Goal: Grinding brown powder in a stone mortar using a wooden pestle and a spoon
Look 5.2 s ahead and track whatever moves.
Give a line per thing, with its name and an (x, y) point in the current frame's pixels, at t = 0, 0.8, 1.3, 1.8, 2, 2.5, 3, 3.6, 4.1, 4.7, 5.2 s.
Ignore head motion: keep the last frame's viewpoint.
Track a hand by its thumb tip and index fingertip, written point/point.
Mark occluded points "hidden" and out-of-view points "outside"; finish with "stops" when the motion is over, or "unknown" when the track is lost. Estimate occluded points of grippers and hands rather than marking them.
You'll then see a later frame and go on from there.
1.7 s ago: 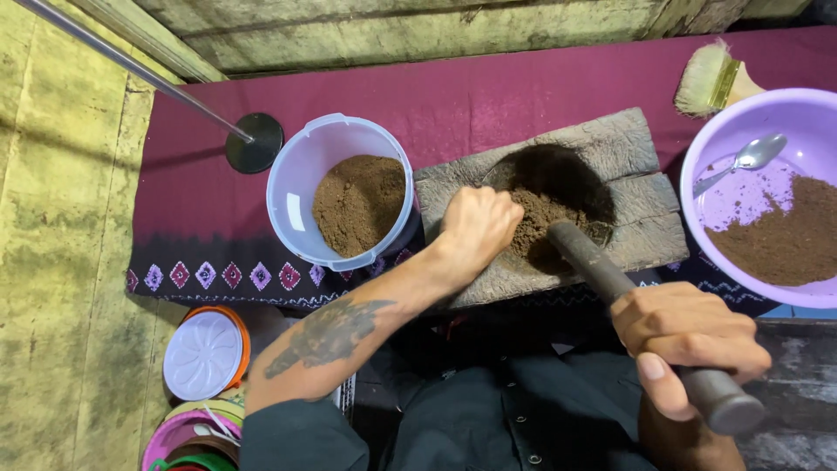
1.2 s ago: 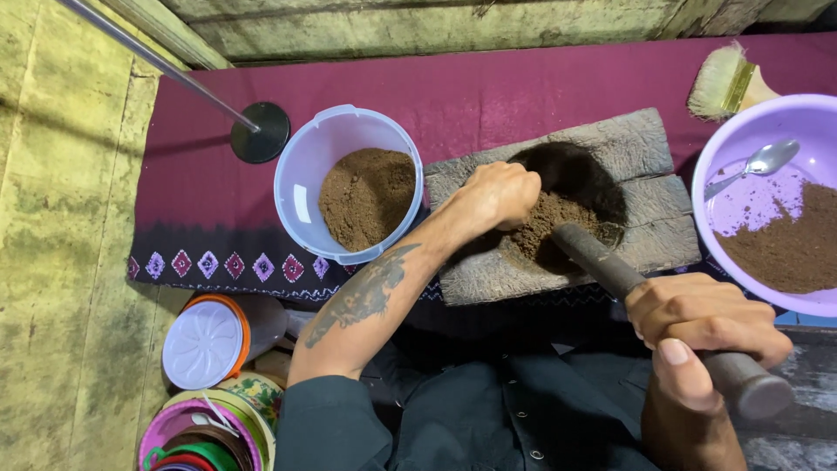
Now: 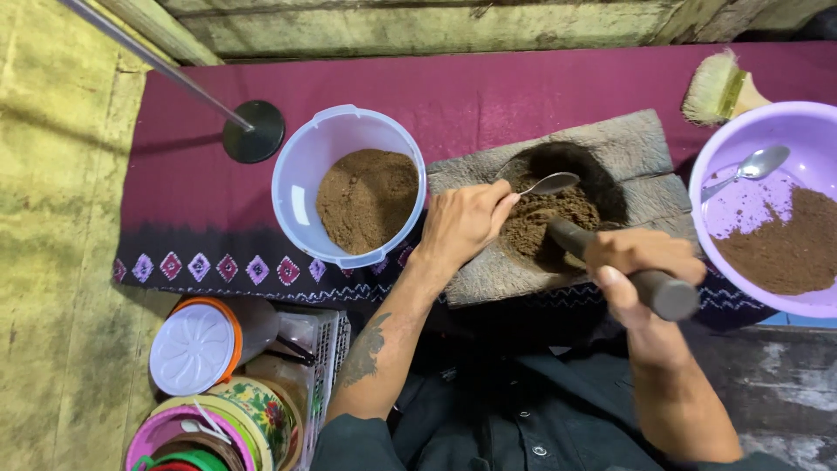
dark wooden pestle: (609, 259) (635, 273) (630, 273) (654, 294) (607, 276) (644, 302) (672, 308) (635, 269) (659, 274) (654, 285) (623, 283)
left hand: (514, 196)/(497, 205) (510, 199)/(500, 203) (512, 194)/(499, 202) (512, 200)/(503, 203) (507, 198)/(499, 208) (506, 192)/(492, 196) (546, 208)/(532, 215) (507, 197)/(492, 208) stops
right hand: (594, 265)/(620, 292) (630, 279)/(630, 302) (614, 274)/(635, 300) (644, 300)/(653, 333) (602, 283)/(593, 301) (652, 341)/(660, 356) (689, 355)/(698, 369) (622, 272)/(636, 303) (645, 275)/(681, 303) (647, 290)/(671, 320) (629, 300)/(630, 320)

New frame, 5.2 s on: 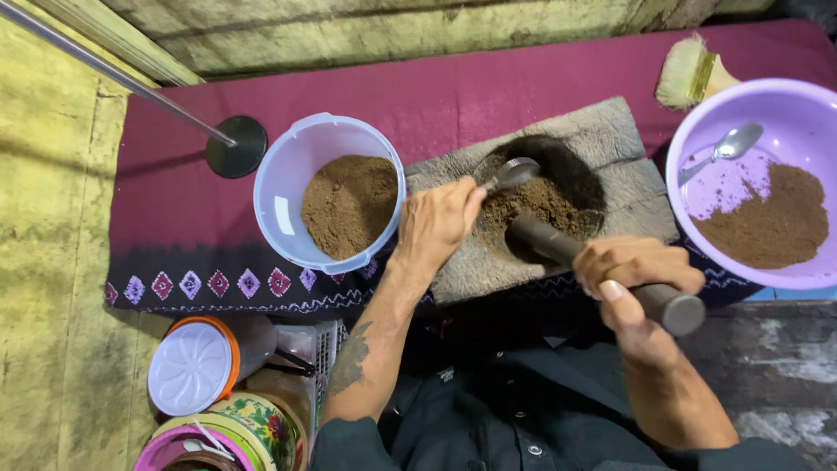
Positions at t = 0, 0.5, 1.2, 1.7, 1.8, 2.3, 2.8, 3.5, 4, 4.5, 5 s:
dark wooden pestle: (595, 266) (638, 277) (596, 235) (638, 269) (623, 267) (611, 264) (581, 268) (646, 309) (687, 268) (614, 262) (633, 267)
left hand: (480, 190)/(468, 203) (501, 184)/(498, 198) (488, 205)/(471, 217) (483, 200)/(469, 213) (486, 200)/(471, 214) (484, 199)/(472, 208) (481, 200)/(469, 213) (524, 193)/(503, 205) (476, 201)/(467, 210) (473, 194)/(458, 209) (473, 191)/(461, 202)
right hand: (601, 282)/(605, 302) (647, 313)/(657, 328) (574, 225)/(602, 256) (640, 276)/(666, 304) (612, 275)/(628, 303) (598, 268)/(620, 296) (582, 288)/(594, 305) (654, 372)/(660, 381) (774, 308)/(741, 313) (617, 278)/(621, 296) (624, 284)/(648, 307)

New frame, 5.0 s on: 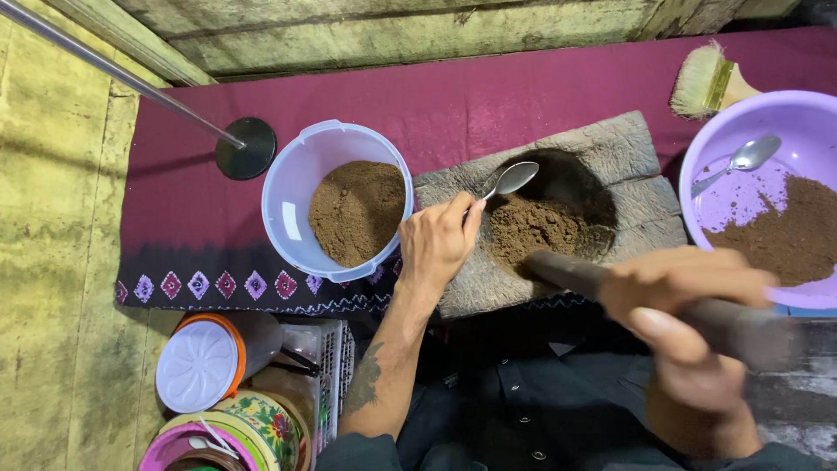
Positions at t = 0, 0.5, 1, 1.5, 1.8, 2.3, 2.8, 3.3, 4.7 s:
dark wooden pestle: (641, 296) (641, 307) (573, 285) (610, 289) (649, 299) (647, 280) (691, 317) (621, 308) (556, 297)
metal spoon: (493, 192) (493, 187) (490, 186) (491, 192) (486, 194) (507, 207) (527, 220) (491, 216) (494, 203)
left hand: (480, 202)/(468, 213) (479, 195)/(465, 209) (478, 196)/(465, 210) (479, 199)/(464, 215) (480, 203)/(466, 218) (482, 204)/(477, 214) (513, 217)/(499, 223) (484, 222)/(468, 237) (485, 216)/(471, 227)
right hand: (632, 315)/(655, 337) (655, 352)/(677, 362) (561, 309)/(587, 329) (591, 303)/(616, 327) (629, 313)/(659, 344) (630, 293)/(637, 320) (687, 345)/(705, 364) (617, 335)/(643, 355) (540, 310)/(556, 333)

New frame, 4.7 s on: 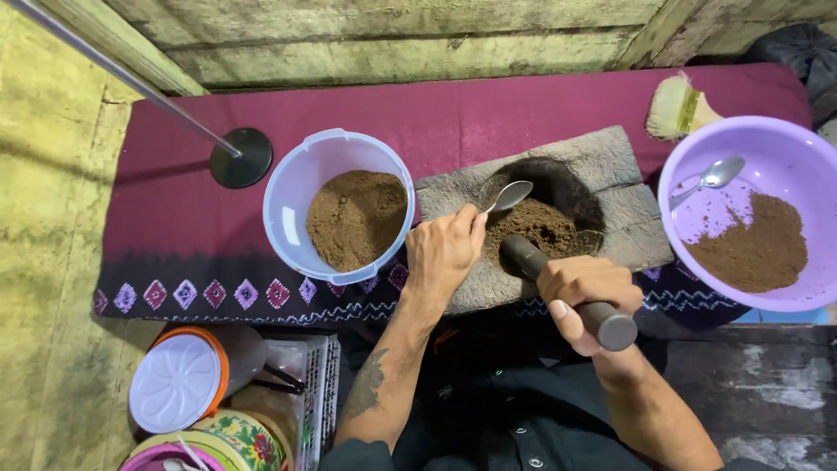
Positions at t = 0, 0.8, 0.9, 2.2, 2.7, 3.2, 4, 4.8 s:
dark wooden pestle: (560, 285) (542, 281) (581, 290) (617, 274) (552, 285) (518, 273) (539, 213) (488, 257)
metal spoon: (492, 208) (484, 207) (489, 206) (493, 214) (494, 206) (490, 202) (486, 193) (529, 202)
left hand: (484, 220)/(469, 231) (478, 218)/(469, 222) (478, 212)/(472, 218) (485, 217)/(469, 225) (484, 216)/(473, 222) (482, 210)/(472, 217) (475, 207)/(468, 213) (471, 225)/(463, 230)
right hand: (546, 297)/(560, 321) (521, 300)/(535, 321) (567, 310)/(579, 329) (614, 275)/(628, 302) (532, 296)/(549, 321) (502, 292)/(527, 315) (510, 206)/(532, 233) (463, 282)/(464, 219)

